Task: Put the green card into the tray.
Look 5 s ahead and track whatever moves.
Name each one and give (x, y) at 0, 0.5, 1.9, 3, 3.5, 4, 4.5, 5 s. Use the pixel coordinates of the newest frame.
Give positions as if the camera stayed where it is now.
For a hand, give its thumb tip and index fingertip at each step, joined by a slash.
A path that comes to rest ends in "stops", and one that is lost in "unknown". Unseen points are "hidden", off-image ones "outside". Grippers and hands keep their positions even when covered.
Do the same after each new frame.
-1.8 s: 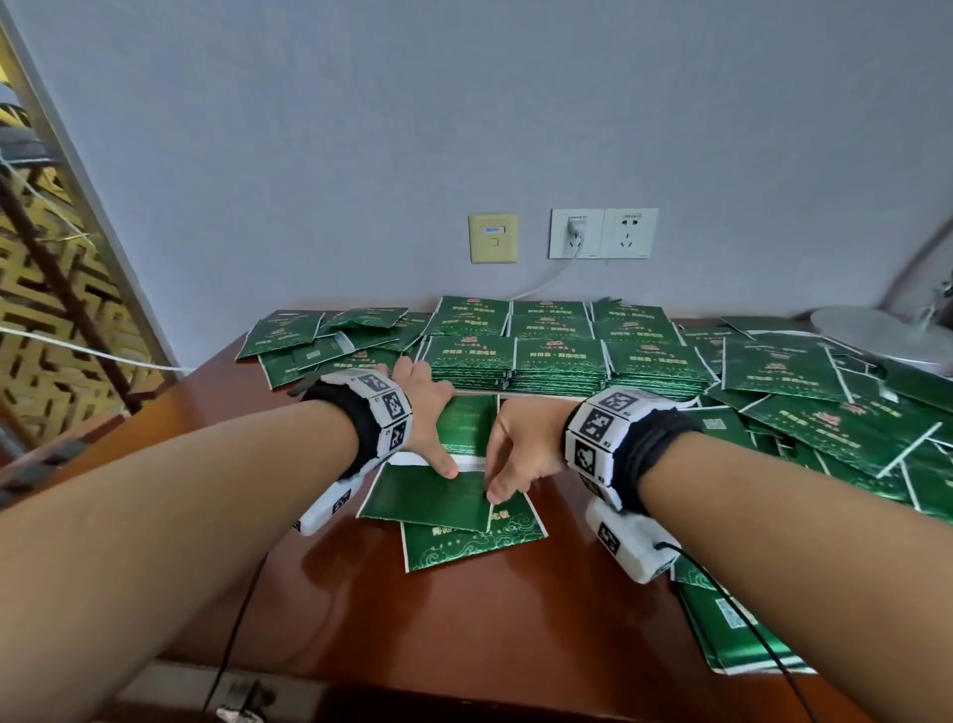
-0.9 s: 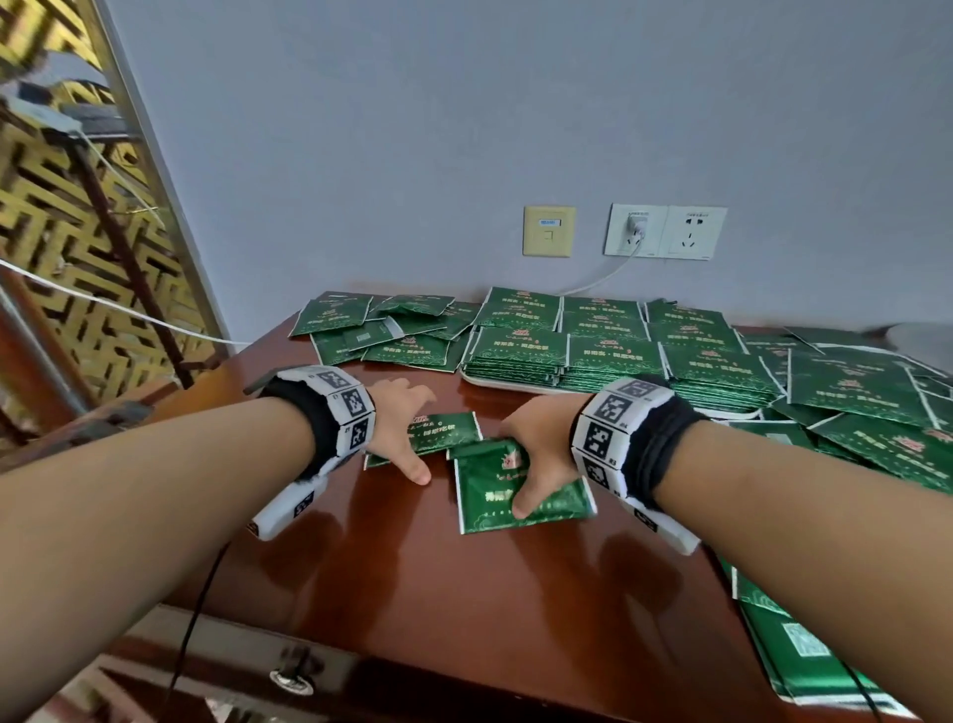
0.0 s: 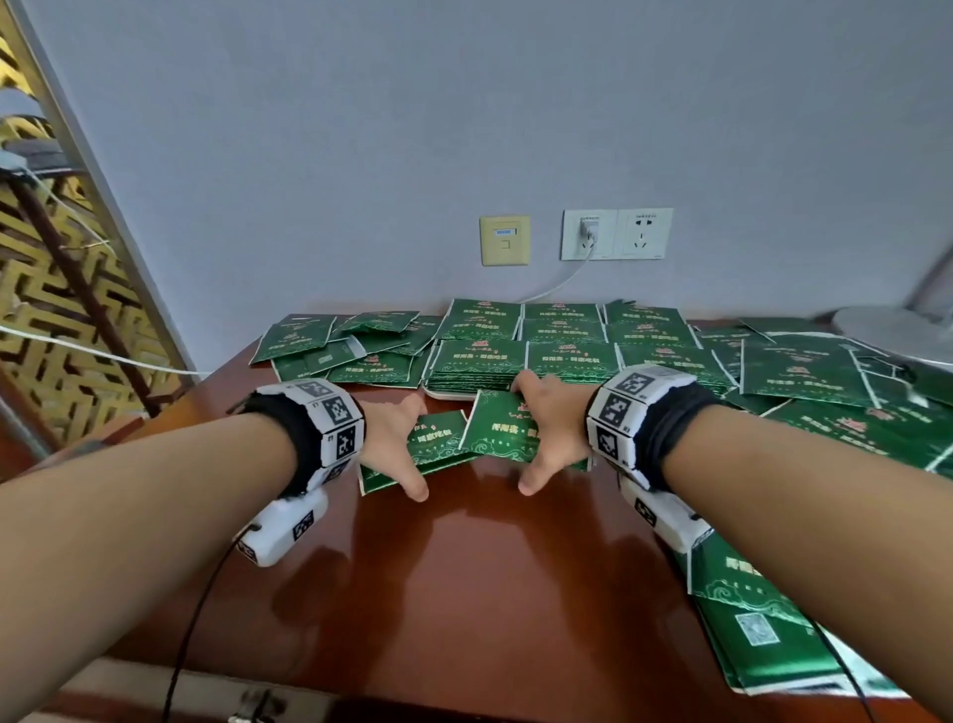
green card: (427, 444) (569, 347) (648, 337) hidden (652, 331) stops
green card: (514, 428) (630, 310) (634, 289) hidden (635, 310) stops
green card: (293, 368) (293, 368) (293, 368) (293, 368) (293, 368) (293, 368) (279, 381) (286, 411)
green card: (372, 370) (372, 370) (372, 370) (372, 370) (372, 370) (372, 370) (380, 387) (384, 404)
left hand: (426, 498)/(428, 413) (569, 384)/(559, 304) (628, 332)/(621, 318) (468, 337)/(465, 312) (255, 410)/(272, 386) (290, 411)/(301, 380) (277, 445)/(294, 421) (263, 492)/(297, 441)
right hand: (519, 491)/(515, 395) (632, 364)/(652, 305) (646, 311)/(641, 282) (546, 352)/(517, 320) (363, 400)/(354, 376) (339, 418)/(349, 396) (342, 444)/(353, 420) (344, 477)/(353, 455)

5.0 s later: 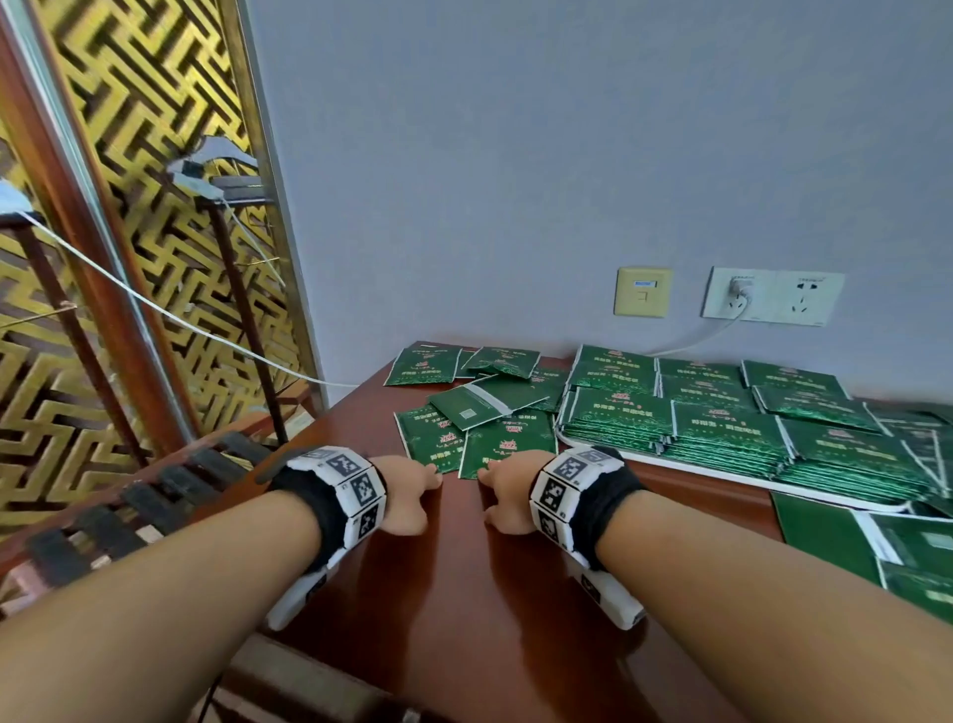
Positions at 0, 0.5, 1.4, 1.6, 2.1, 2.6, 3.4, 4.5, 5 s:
green card: (432, 437) (442, 484) (466, 507) (461, 509) (457, 501) (467, 524) (578, 398) (621, 357) (626, 353)
green card: (509, 441) (524, 489) (543, 531) (548, 519) (594, 534) (572, 532) (665, 420) (694, 363) (692, 364)
left hand: (414, 513)/(441, 467) (414, 561)/(448, 519) (484, 550)/(466, 451) (478, 549)/(467, 460) (443, 517)/(454, 490) (476, 573)/(458, 495) (565, 437)/(576, 379) (619, 369)/(636, 342) (617, 360)/(647, 336)
right hand: (484, 511)/(486, 489) (516, 553)/(495, 528) (549, 582)/(539, 473) (550, 561)/(542, 487) (595, 528)/(593, 501) (573, 561)/(589, 496) (676, 477)/(668, 395) (702, 380)/(695, 341) (701, 370)/(688, 344)

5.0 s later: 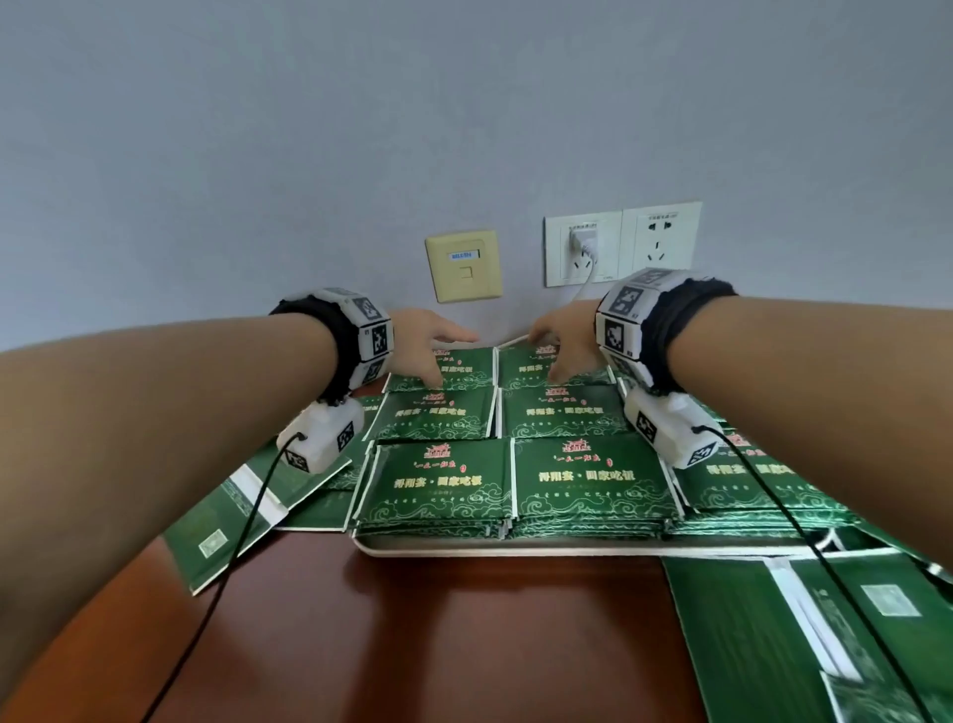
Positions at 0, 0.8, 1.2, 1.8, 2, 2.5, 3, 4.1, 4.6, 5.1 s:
green card: (804, 629) (804, 629) (791, 683) outside outside outside outside (367, 621) (440, 359) (453, 354)
green card: hidden outside outside outside outside outside outside (527, 654) (568, 365) (529, 347)
left hand: (439, 380)/(478, 333) (726, 707)/(767, 654) outside/(780, 701) outside outside outside/(350, 605) outside outside/(362, 544) (431, 417)/(434, 332) (440, 393)/(454, 328)
right hand: (551, 372)/(532, 333) outside/(813, 659) outside outside outside/(516, 688) outside/(550, 671) outside/(569, 678) outside/(511, 563) (576, 429)/(572, 341) (535, 388)/(527, 325)

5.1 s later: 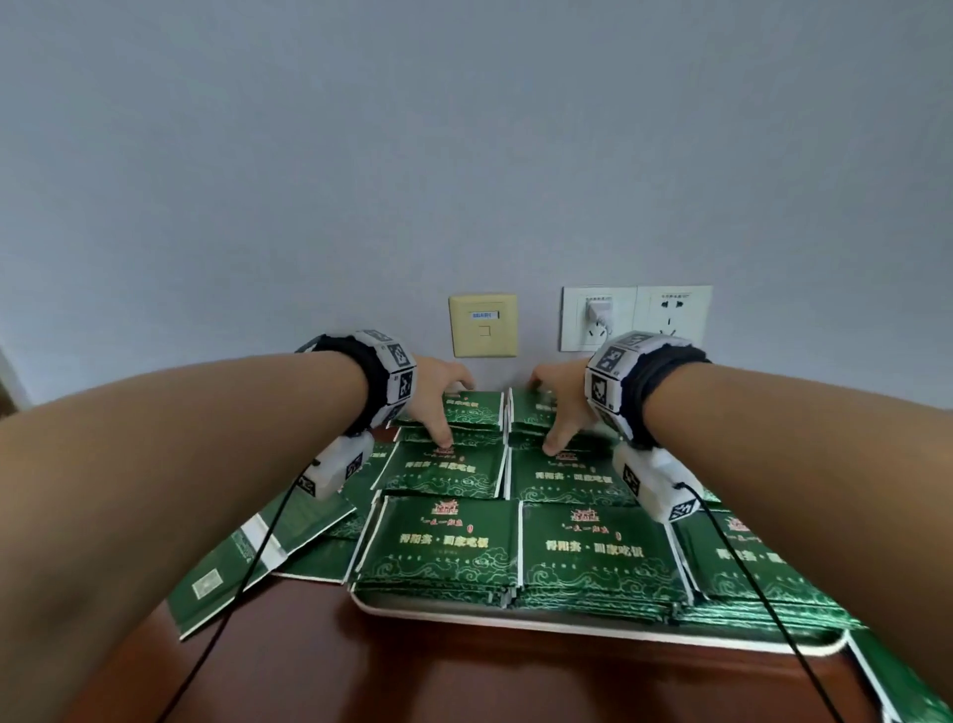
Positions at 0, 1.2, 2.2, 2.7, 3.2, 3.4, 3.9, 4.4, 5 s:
green card: (466, 408) (444, 426) stops
green card: (542, 408) hidden (562, 424) stops
green card: (261, 546) (261, 546) (205, 552) (128, 636) outside outside outside outside outside
green card: hidden (288, 597) hidden hidden (154, 657) outside outside outside outside
left hand: (450, 447)/(468, 383) (296, 475)/(244, 510) (123, 612)/(191, 560) unknown
right hand: (545, 450)/(540, 386) (416, 517)/(427, 443) unknown

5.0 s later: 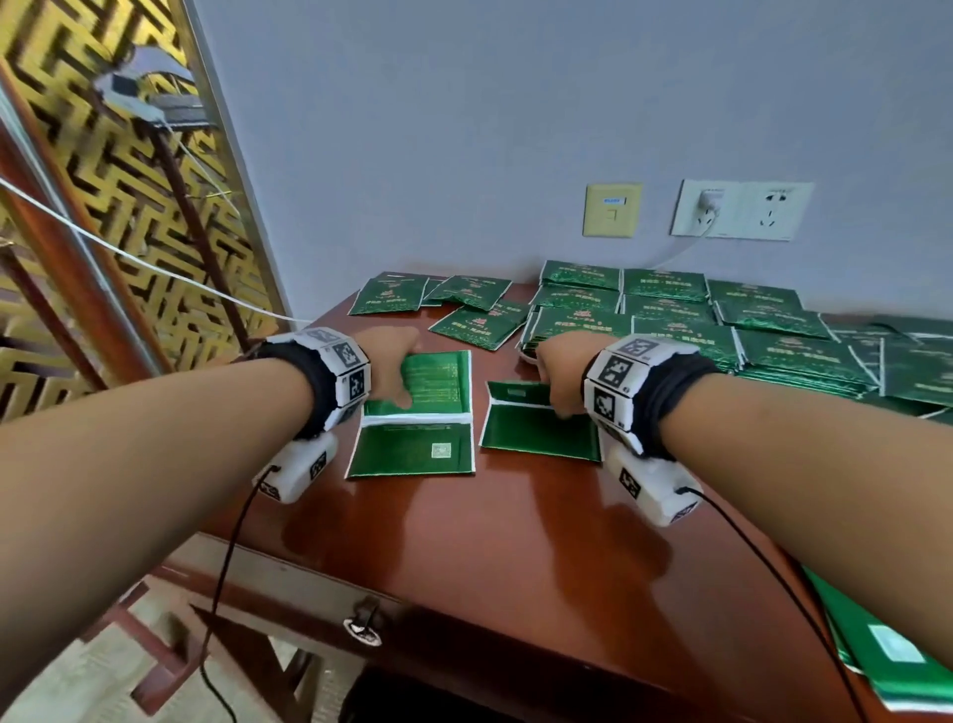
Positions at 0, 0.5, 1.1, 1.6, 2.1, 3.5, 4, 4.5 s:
green card: (417, 416) (419, 448) (470, 407) (576, 284) (585, 295) (577, 299) stops
green card: (538, 420) (530, 435) (566, 409) (663, 288) (661, 302) (675, 307) stops
green card: (390, 295) (390, 295) (390, 295) (390, 295) (390, 295) (390, 295) (389, 297) (389, 330)
left hand: (408, 406)/(409, 363) (421, 497)/(432, 419) (461, 459)/(474, 385) (561, 320)/(572, 256) (579, 307)/(604, 268) (370, 342)/(382, 308) (398, 339)/(393, 311) (394, 394)/(392, 348)
right hand: (557, 407)/(557, 391) (523, 478)/(549, 419) (573, 473)/(574, 377) (662, 330)/(676, 267) (654, 311)/(650, 272) unknown

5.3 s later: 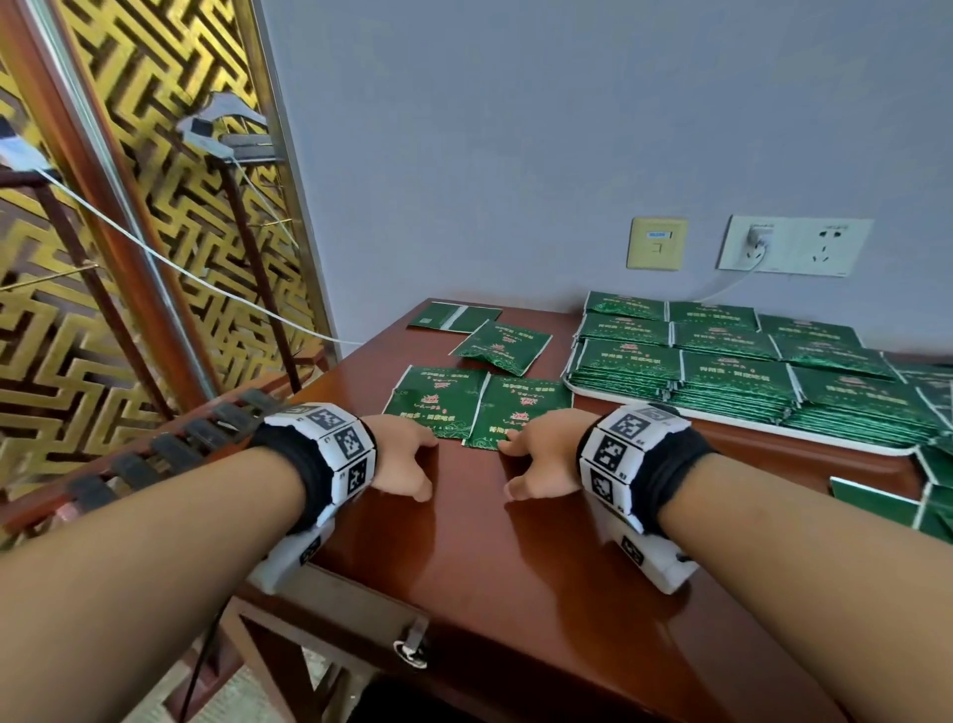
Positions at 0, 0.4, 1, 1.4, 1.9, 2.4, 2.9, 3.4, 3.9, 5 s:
green card: (436, 401) (442, 441) (436, 443) (435, 431) (467, 469) (538, 410) (647, 336) (649, 353) (653, 356) hidden
green card: (520, 411) (534, 451) (533, 448) (573, 442) (579, 467) (609, 417) (730, 341) (721, 364) (717, 366) (735, 364)
left hand: (430, 492)/(439, 434) (445, 490)/(449, 444) (446, 478)/(445, 390) (450, 441)/(440, 429) (481, 507)/(461, 441) (539, 463)/(542, 393) (640, 380)/(654, 306) (636, 382)/(669, 345) (657, 381)/(674, 347) (465, 381)/(467, 342)
right hand: (503, 487)/(497, 441) (534, 489)/(529, 480) (531, 490)/(513, 389) (577, 449)/(570, 426) (580, 507)/(590, 435) (630, 471)/(621, 389) (744, 390)/(748, 313) (748, 391)/(731, 348) (751, 388)/(728, 358) (547, 385)/(533, 349)

